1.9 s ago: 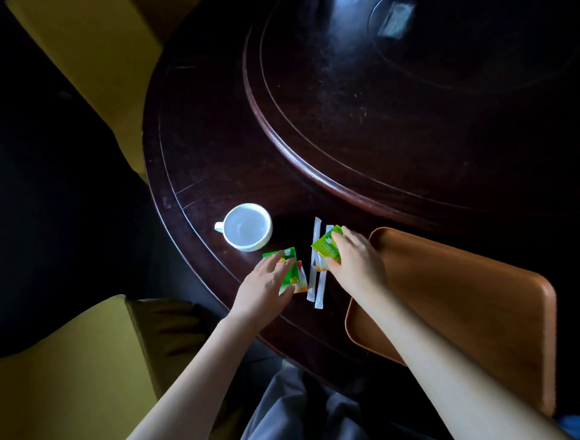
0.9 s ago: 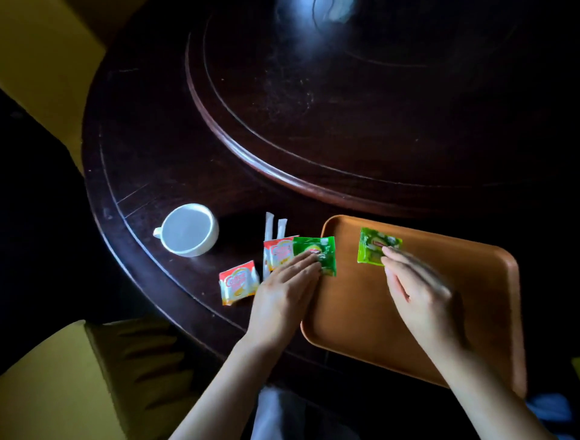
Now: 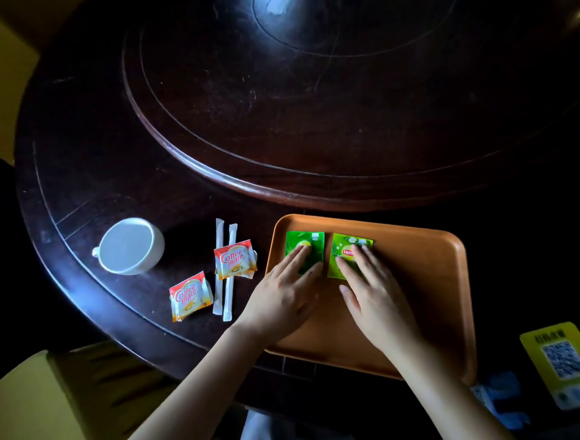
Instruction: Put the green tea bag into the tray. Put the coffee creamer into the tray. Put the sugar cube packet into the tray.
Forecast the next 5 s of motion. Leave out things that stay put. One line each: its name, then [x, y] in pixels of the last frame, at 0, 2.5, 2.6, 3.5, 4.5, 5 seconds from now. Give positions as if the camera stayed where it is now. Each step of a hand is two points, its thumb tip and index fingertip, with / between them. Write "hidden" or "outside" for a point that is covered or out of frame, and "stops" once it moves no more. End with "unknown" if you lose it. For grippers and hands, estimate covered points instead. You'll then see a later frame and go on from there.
red and white Coffee-mate packet: [190, 296] hidden [298, 290] [292, 293] stops
red and white Coffee-mate packet: [235, 259] hidden [354, 297] [352, 298] stops
brown and white sugar packet: hidden [190, 299] [190, 299] [190, 299] [192, 297] [235, 317]
brown and white sugar packet: hidden [238, 262] [238, 262] [238, 262] [232, 263] [280, 300]

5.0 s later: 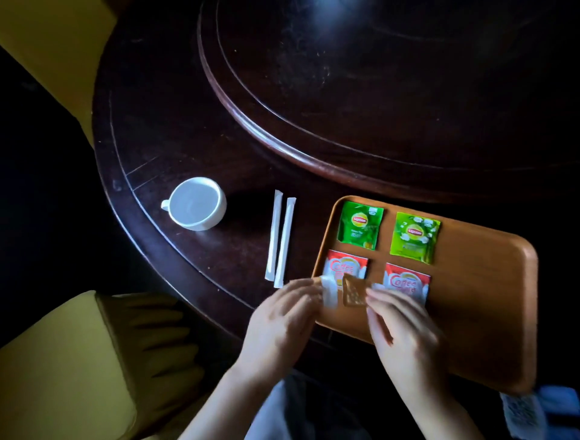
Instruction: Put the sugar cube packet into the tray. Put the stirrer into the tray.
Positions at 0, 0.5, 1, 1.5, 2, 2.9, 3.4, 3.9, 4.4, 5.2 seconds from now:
brown and white sugar packet: [295, 283] [348, 312] [347, 309] [340, 307] stops
brown and white sugar packet: [336, 276] [394, 328] [395, 328] [395, 327] [397, 332] stops
white paper-wrapped stirrer: [274, 235] [274, 235] [274, 235] [274, 235] [274, 235] [274, 235] [269, 229] [255, 236] [327, 248] [460, 302]
white paper-wrapped stirrer: [285, 242] [285, 242] [285, 242] [285, 242] [285, 242] [285, 242] [288, 241] [276, 234] [363, 252] [489, 318]

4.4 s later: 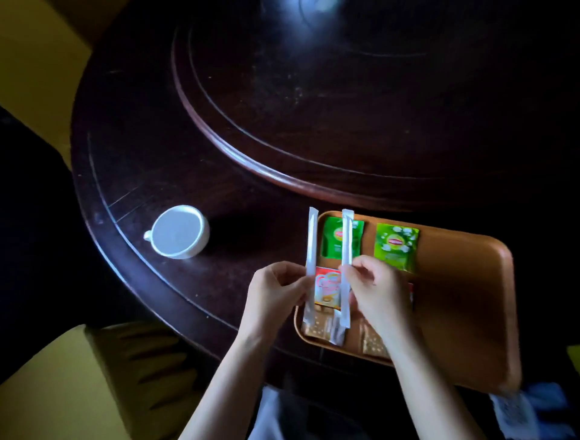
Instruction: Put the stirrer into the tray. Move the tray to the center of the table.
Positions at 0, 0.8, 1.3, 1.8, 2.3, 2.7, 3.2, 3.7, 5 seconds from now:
white paper-wrapped stirrer: [311, 267] [440, 308] [436, 305] [432, 303] [427, 297] [425, 299] [417, 123] stops
white paper-wrapped stirrer: [346, 269] [472, 321] [470, 317] [468, 312] [468, 310] [466, 308] [448, 125] stops
brown rectangular tray: [410, 296] [410, 296] [410, 296] [410, 296] [410, 296] [410, 296] [410, 296] [404, 296] [388, 131]
left hand: [312, 279]/[311, 278] [442, 313]/[442, 313] unknown
right hand: [342, 265]/[347, 281] [479, 309]/[480, 312] unknown

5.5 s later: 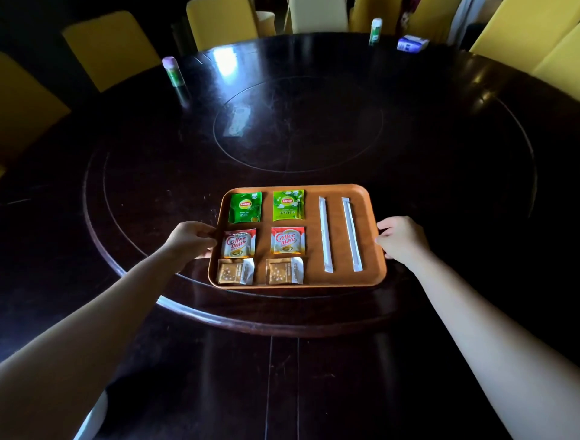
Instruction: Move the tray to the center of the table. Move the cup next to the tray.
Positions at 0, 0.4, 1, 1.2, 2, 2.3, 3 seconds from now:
white cup: [92, 415] [92, 415] [92, 415] [92, 415] [92, 415] [47, 424] [88, 320]
left hand: [210, 246]/[218, 237] [214, 248]/[216, 240] [198, 258]/[208, 260] [187, 326]/[196, 326] [47, 436]/[36, 404] outside/[19, 437] [62, 333]/[66, 336]
right hand: [378, 238]/[373, 230] [376, 241]/[376, 228] [374, 263]/[373, 245] [319, 332]/[313, 313] [232, 416]/[234, 370] stops

